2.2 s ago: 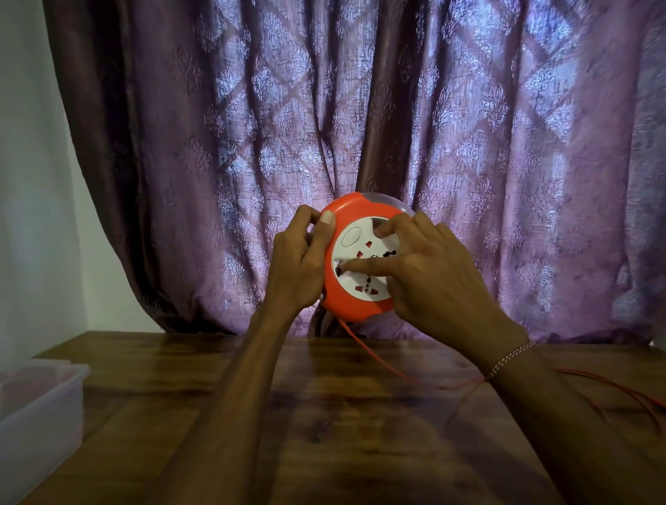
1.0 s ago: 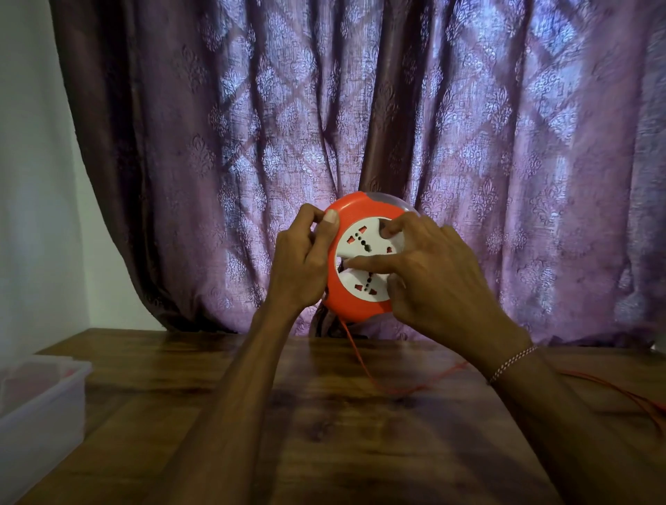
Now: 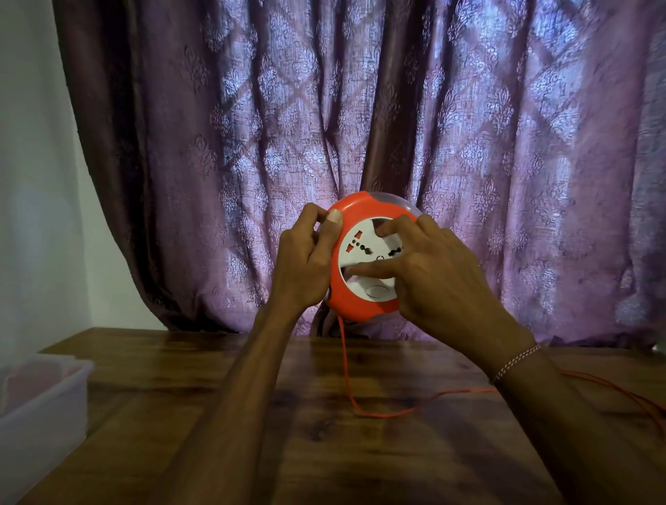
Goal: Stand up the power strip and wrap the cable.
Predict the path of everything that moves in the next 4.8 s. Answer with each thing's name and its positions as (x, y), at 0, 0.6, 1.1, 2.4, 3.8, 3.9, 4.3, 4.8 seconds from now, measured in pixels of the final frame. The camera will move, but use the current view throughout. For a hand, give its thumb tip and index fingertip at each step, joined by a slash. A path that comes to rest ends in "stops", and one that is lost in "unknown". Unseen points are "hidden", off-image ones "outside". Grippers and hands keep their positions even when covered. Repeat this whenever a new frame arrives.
right hand: (390, 273)/(352, 265) (382, 257)/(373, 235) (395, 276)/(354, 265) (385, 278)/(352, 251) (364, 287)/(360, 233) (359, 279)/(369, 224) (393, 258)/(374, 244) (391, 272)/(356, 267)

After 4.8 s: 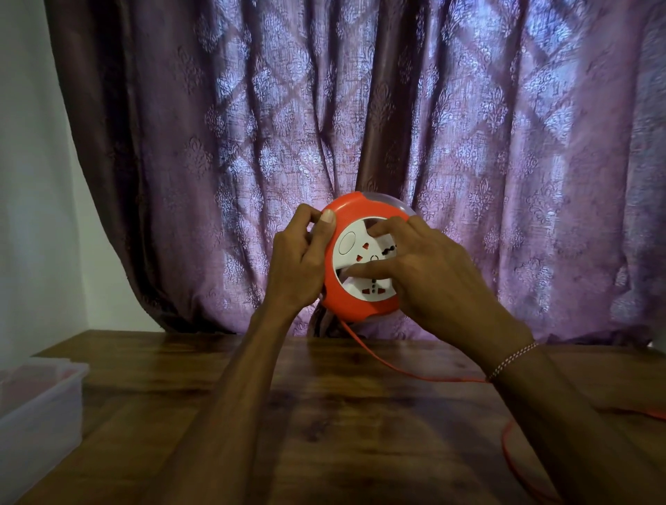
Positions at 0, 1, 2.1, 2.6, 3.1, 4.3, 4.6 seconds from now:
right hand: (385, 272)/(350, 267) (385, 271)/(352, 273) (355, 267)/(374, 231) (380, 268)/(349, 265) (352, 268)/(374, 215) (352, 272)/(365, 220) (360, 256)/(373, 222)

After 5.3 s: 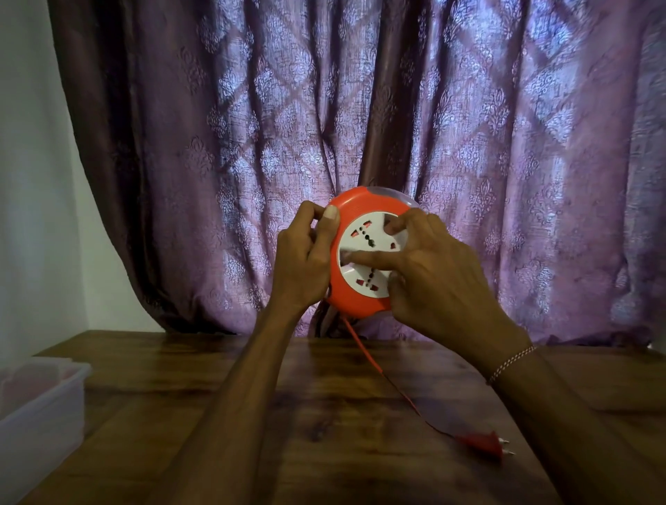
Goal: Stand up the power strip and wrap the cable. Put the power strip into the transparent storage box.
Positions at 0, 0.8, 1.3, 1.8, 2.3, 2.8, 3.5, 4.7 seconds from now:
orange and white power strip reel: (375, 251) (375, 250) (378, 253) (373, 250) (375, 251) (381, 259) (375, 250) (182, 305)
left hand: (332, 206)/(333, 229) (328, 207)/(330, 229) (332, 209)/(332, 231) (327, 206)/(330, 229) (329, 207)/(332, 226) (342, 210)/(340, 232) (326, 210)/(326, 235) (84, 347)/(50, 336)
right hand: (389, 276)/(353, 252) (389, 285)/(356, 268) (368, 278)/(360, 228) (390, 266)/(367, 264) (391, 270)/(354, 249) (369, 283)/(368, 234) (422, 218)/(422, 219) (201, 271)/(211, 284)

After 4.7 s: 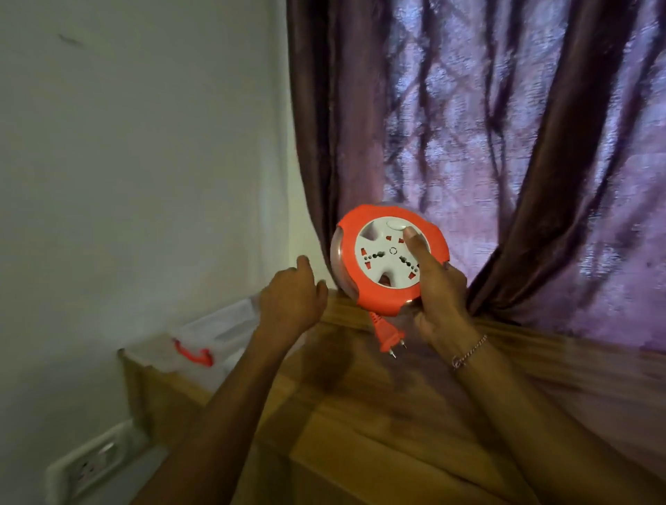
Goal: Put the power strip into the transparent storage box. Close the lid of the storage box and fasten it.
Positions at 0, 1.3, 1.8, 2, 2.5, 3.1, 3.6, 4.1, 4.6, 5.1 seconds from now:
orange and white power strip reel: (389, 256) (474, 254) (506, 308) (489, 335) (483, 371) (478, 377) stops
transparent storage box with red latches: (224, 342) (458, 381) (509, 397) (507, 402) (504, 400) (506, 400) (487, 385) stops
transparent plastic lid: (166, 356) (166, 356) (166, 356) (166, 356) (166, 356) (166, 356) (166, 356) (184, 331) (208, 306) (289, 275)
left hand: (320, 279)/(303, 271) (478, 384)/(429, 379) (505, 390)/(461, 328) (491, 390)/(467, 321) (484, 387)/(444, 310) (474, 370)/(446, 321) (255, 314)/(239, 311) (185, 345)/(139, 347) (199, 330)/(128, 308) (199, 256)/(239, 278)
right hand: (399, 236)/(398, 248) (504, 237)/(499, 250) (537, 278)/(532, 299) (514, 320)/(510, 326) (502, 360)/(513, 371) (475, 311)/(503, 306) (292, 316)/(310, 302) (222, 312)/(230, 304) (254, 276)/(262, 293) (378, 228)/(339, 261)

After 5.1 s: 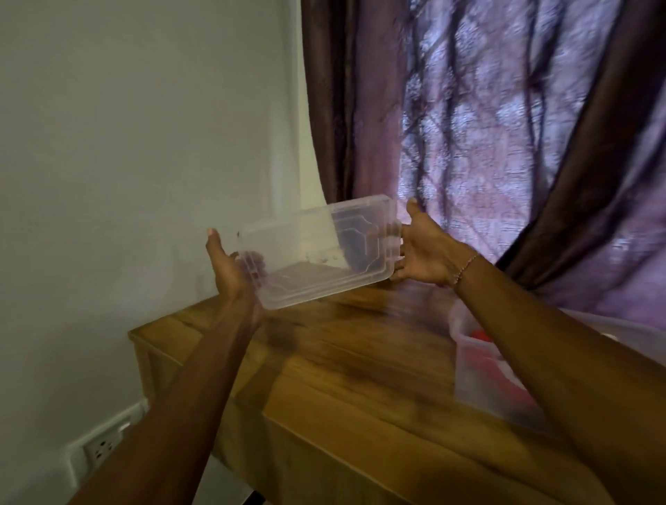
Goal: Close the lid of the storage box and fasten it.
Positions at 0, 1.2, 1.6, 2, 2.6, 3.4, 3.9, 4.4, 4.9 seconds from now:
orange and white power strip reel: (510, 373) (510, 373) (510, 373) (510, 373) (515, 353) (519, 351) (513, 346) (343, 311) (212, 301)
transparent storage box with red latches: (531, 377) (531, 377) (531, 377) (527, 386) (535, 378) (535, 373) (530, 367) (356, 327) (224, 312)
transparent plastic lid: (319, 252) (558, 324) (554, 333) (555, 336) (565, 334) (560, 329) (545, 324) (349, 290) (211, 281)
left hand: (215, 232)/(259, 256) (475, 287)/(466, 294) (473, 298)/(465, 305) (473, 298)/(470, 305) (480, 315)/(463, 308) (482, 324)/(488, 302) (514, 333)/(484, 302) (350, 323)/(307, 288) (223, 309)/(159, 285)
right hand: (409, 201)/(364, 238) outside outside (659, 329)/(657, 311) (659, 334)/(665, 350) outside/(662, 330) outside (400, 279)/(419, 269) (243, 279)/(268, 262)

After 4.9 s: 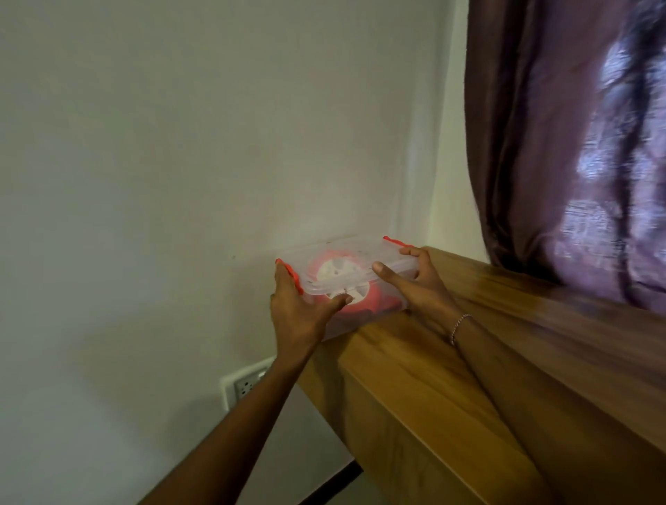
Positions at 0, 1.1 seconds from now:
orange and white power strip reel: (341, 281) (306, 278)
transparent storage box with red latches: (352, 295) (325, 285)
transparent plastic lid: (346, 262) (325, 255)
left hand: (354, 293)/(297, 259) (380, 270)/(338, 217)
right hand: (377, 264)/(400, 247) (388, 262)/(415, 228)

